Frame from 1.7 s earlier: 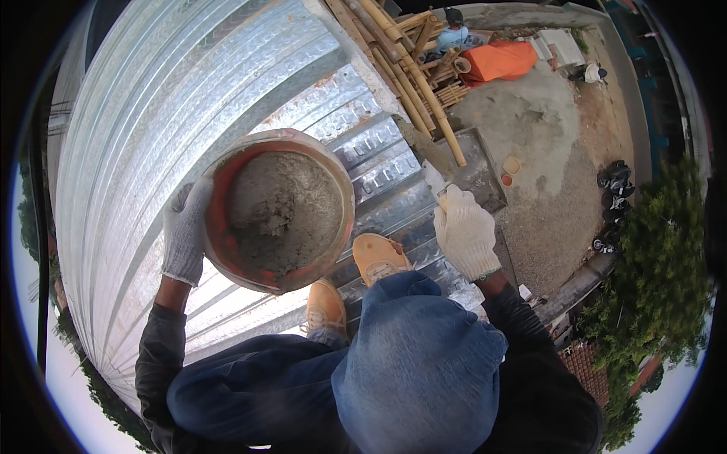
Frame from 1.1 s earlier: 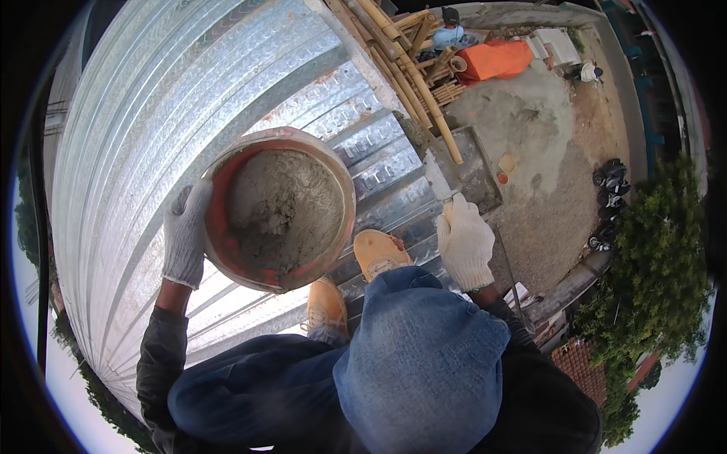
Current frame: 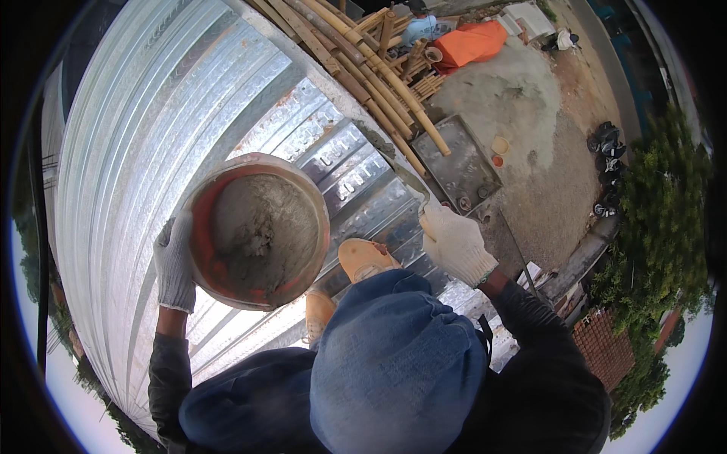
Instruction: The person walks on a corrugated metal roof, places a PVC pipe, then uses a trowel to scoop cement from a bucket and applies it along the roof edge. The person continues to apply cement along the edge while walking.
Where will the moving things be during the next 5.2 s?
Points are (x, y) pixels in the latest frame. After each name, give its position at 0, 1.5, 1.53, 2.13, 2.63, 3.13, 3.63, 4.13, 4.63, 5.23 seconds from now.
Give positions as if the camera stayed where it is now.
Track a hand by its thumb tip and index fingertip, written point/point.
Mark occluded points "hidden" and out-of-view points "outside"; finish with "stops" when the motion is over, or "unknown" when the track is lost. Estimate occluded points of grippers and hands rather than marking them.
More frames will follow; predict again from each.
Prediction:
wooden-handled trowel: (411, 184) (416, 184) (414, 191) (296, 204) (288, 236) (297, 256) (316, 245) (395, 147) (404, 189) (403, 143)
left hand: (183, 216)/(193, 213) (200, 219)/(209, 235) (200, 217)/(209, 233) (213, 201)/(222, 219) (208, 202)/(218, 211) (205, 197)/(221, 206) (189, 209)/(200, 211) (179, 217)/(191, 214) stops
right hand: (429, 233)/(427, 217) (424, 235)/(426, 211) (428, 236)/(430, 213) (345, 232)/(334, 204) (351, 274)/(356, 252) (348, 283)/(357, 262) (373, 273)/(378, 267) (416, 197)/(422, 185) (423, 235)/(424, 224) (435, 192)/(437, 179)

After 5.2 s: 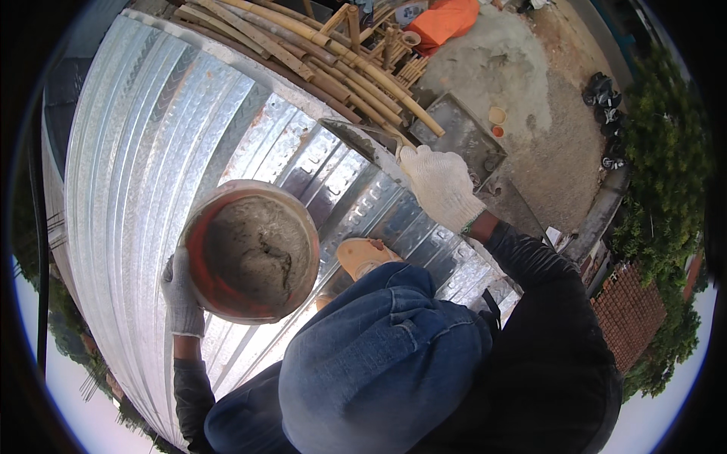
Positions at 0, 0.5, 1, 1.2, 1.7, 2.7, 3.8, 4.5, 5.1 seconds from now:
wooden-handled trowel: (375, 136) (390, 177) (427, 179) (451, 177) (417, 180) (283, 271) (284, 232) (294, 242) (275, 243)
left hand: (177, 252)/(191, 250) (175, 245)/(187, 244) (173, 247)/(186, 244) (172, 248)/(183, 243) (183, 241)/(195, 243) (190, 226)/(202, 239) (193, 233)/(201, 244) (195, 237)/(205, 244) (176, 251)/(189, 253)
right hand: (418, 178)/(417, 165) (427, 224)/(422, 200) (462, 230)/(459, 213) (481, 229)/(482, 214) (452, 236)/(452, 216) (339, 293)/(339, 276) (336, 255)/(350, 236) (344, 267)/(363, 247) (325, 275)/(328, 255)

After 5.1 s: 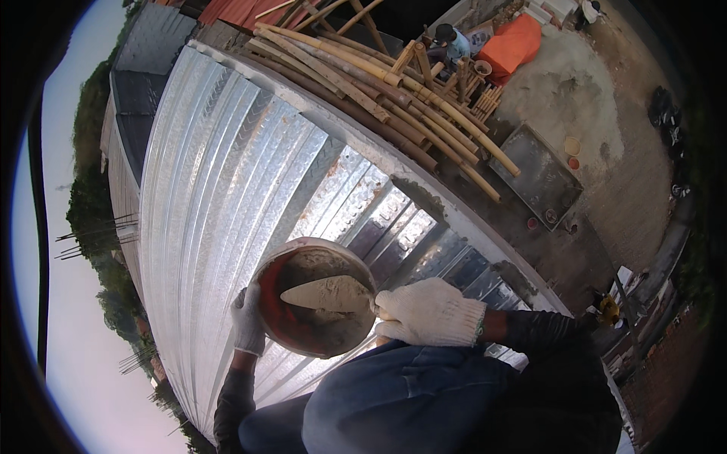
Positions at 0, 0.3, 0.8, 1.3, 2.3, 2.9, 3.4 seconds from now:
orange cement bucket: (316, 297) (318, 293) (318, 291) (317, 295) (332, 283) (319, 293) (319, 287)
wooden-handled trowel: (342, 295) (348, 294) (350, 288) (349, 289) (375, 274) (356, 296) (339, 305)
left hand: (252, 283)/(264, 285) (257, 270)/(265, 277) (265, 258)/(260, 274) (263, 264)/(262, 279) (278, 251)/(288, 256) (267, 259)/(277, 265) (251, 268)/(263, 265)
right hand: (383, 329)/(389, 310) (386, 326)/(393, 310) (390, 323)/(399, 308) (388, 322)/(395, 309) (416, 314)/(429, 294) (398, 327)/(406, 308) (384, 331)/(395, 315)

